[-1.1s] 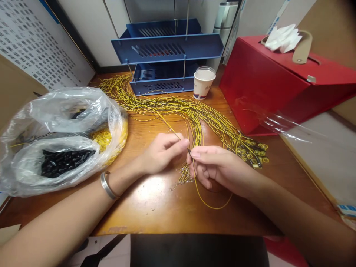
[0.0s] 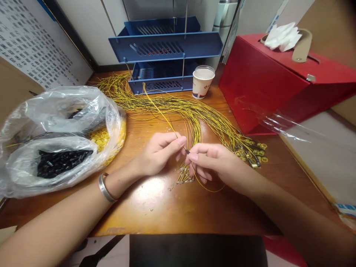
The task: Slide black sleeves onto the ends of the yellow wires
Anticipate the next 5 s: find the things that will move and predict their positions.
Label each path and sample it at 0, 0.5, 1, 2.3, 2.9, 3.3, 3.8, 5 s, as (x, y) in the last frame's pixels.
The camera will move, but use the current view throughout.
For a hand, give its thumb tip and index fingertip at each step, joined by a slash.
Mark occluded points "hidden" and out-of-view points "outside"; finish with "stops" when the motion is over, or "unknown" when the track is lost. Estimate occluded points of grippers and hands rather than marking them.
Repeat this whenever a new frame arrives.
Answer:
yellow and black wire pair: (195, 174) (173, 135) (160, 124) (136, 129) (135, 134) (134, 133) (134, 133) (136, 116)
small black sleeve: (187, 151) (189, 152) (189, 150) (191, 145) (191, 145) (191, 146) (191, 147) (190, 151)
left hand: (187, 142)/(183, 160) (157, 107)/(161, 126) (189, 142)/(184, 156) (189, 143)/(191, 142) (189, 142)/(192, 145) (185, 138)/(188, 140) (186, 136)/(188, 132) (173, 123)/(173, 133)
right hand: (187, 158)/(188, 167) (188, 158)/(192, 167) (190, 154)/(189, 164) (192, 150)/(191, 158) (192, 149)/(190, 157) (192, 149)/(190, 158) (193, 151)/(192, 160) (193, 156)/(192, 166)

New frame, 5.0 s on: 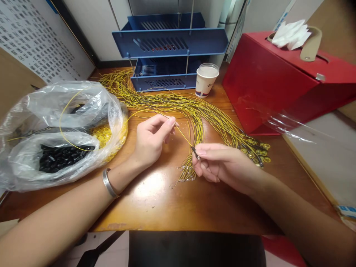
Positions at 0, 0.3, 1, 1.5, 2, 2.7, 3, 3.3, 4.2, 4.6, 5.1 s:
yellow and black wire pair: (139, 112) (139, 113) (140, 106) (138, 107) (139, 104) (139, 101) (139, 102) (143, 130) (165, 142) (158, 146) (166, 139)
small black sleeve: (194, 149) (194, 148) (191, 139) (192, 139) (192, 140) (190, 138) (189, 139) (186, 150) (193, 146) (193, 142) (192, 151)
left hand: (177, 120)/(176, 130) (190, 135)/(192, 137) (188, 136)/(188, 138) (187, 138)/(186, 140) (188, 137)/(184, 143) (194, 143)/(193, 146) (192, 145)/(189, 149) (189, 154)/(180, 161) (193, 143)/(187, 160) (196, 147)/(188, 159) (196, 143)/(188, 164)
right hand: (196, 154)/(195, 164) (195, 152)/(195, 162) (196, 144)/(191, 149) (198, 142)/(192, 148) (197, 143)/(194, 141) (196, 146)/(198, 145) (193, 148)/(197, 149) (184, 163)/(187, 162) (195, 146)/(197, 150) (196, 147)/(199, 148) (191, 156)/(195, 153)

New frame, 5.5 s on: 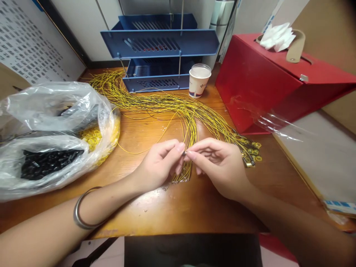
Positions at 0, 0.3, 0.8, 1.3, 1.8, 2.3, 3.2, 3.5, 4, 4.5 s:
yellow and black wire pair: (157, 142) (157, 143) (158, 139) (164, 130) (163, 123) (157, 121) (134, 119) (141, 107) (133, 118) (134, 111)
small black sleeve: (184, 152) (184, 151) (184, 151) (184, 151) (185, 149) (184, 142) (188, 143) (190, 137) (188, 140) (187, 139)
left hand: (185, 145)/(179, 167) (185, 148)/(177, 167) (183, 146)/(174, 164) (185, 145)/(185, 153) (185, 145)/(184, 149) (187, 146)/(187, 142) (183, 145)/(187, 143) (178, 138)/(190, 137) (183, 143)/(187, 138) (181, 140)/(180, 140)
right hand: (186, 157)/(188, 155) (188, 155)/(189, 157) (183, 155)/(187, 150) (185, 155)/(188, 154) (186, 152)/(189, 153) (192, 148)/(190, 149) (188, 151)/(189, 143) (193, 145)/(194, 138) (191, 147)/(191, 139) (193, 143)/(190, 142)

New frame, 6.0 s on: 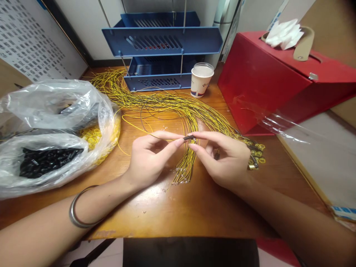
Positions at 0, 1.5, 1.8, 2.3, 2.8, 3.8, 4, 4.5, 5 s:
yellow and black wire pair: (129, 123) (125, 132) (124, 133) (125, 131) (123, 136) (123, 133) (122, 136) stops
left hand: (182, 142)/(183, 140) (180, 144)/(185, 141) (179, 144)/(184, 142) (180, 146)/(181, 144) (181, 147)/(186, 145) (181, 148)/(182, 147) (182, 147)/(184, 147) (182, 147)/(188, 145) (181, 147)/(187, 145)
right hand: (194, 145)/(192, 135) (198, 147)/(191, 141) (195, 149)/(191, 144) (191, 153)/(190, 147) (195, 150)/(192, 143) (191, 153)/(190, 145) (196, 149)/(190, 141) (194, 150)/(190, 143) (192, 150)/(190, 146)

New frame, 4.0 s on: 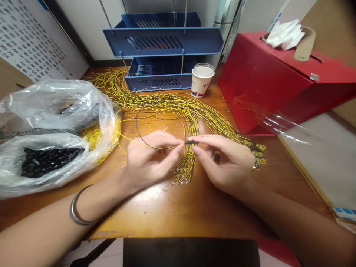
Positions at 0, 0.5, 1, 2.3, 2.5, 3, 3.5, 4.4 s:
yellow and black wire pair: (123, 136) (124, 138) (124, 137) (123, 140) (123, 141) (123, 141) (128, 130) (126, 127)
left hand: (183, 148)/(185, 147) (182, 147)/(189, 145) (182, 147)/(187, 145) (182, 148)/(188, 145) (181, 148)/(190, 143) (182, 149)/(188, 144) (187, 153)/(191, 153) (182, 148)/(186, 146)

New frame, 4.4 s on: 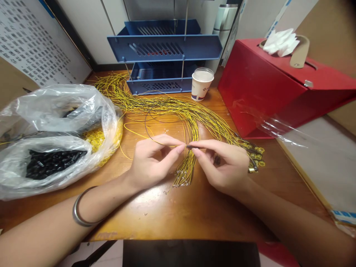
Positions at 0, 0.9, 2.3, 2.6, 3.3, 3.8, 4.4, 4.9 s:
yellow and black wire pair: (129, 131) (119, 149) (155, 124) (153, 129) (174, 109) (181, 107) (184, 121) (186, 126)
small black sleeve: (190, 147) (198, 141) (225, 163) (227, 147) (233, 137) (229, 136) (219, 145) (211, 150)
left hand: (183, 150)/(187, 149) (164, 121)/(168, 130) unknown
right hand: (195, 150)/(191, 146) (201, 148)/(199, 144) (234, 166)/(232, 167) (235, 150)/(234, 147) (234, 142)/(234, 136) (233, 143)/(229, 136) (224, 151)/(218, 143) (216, 155)/(211, 150)

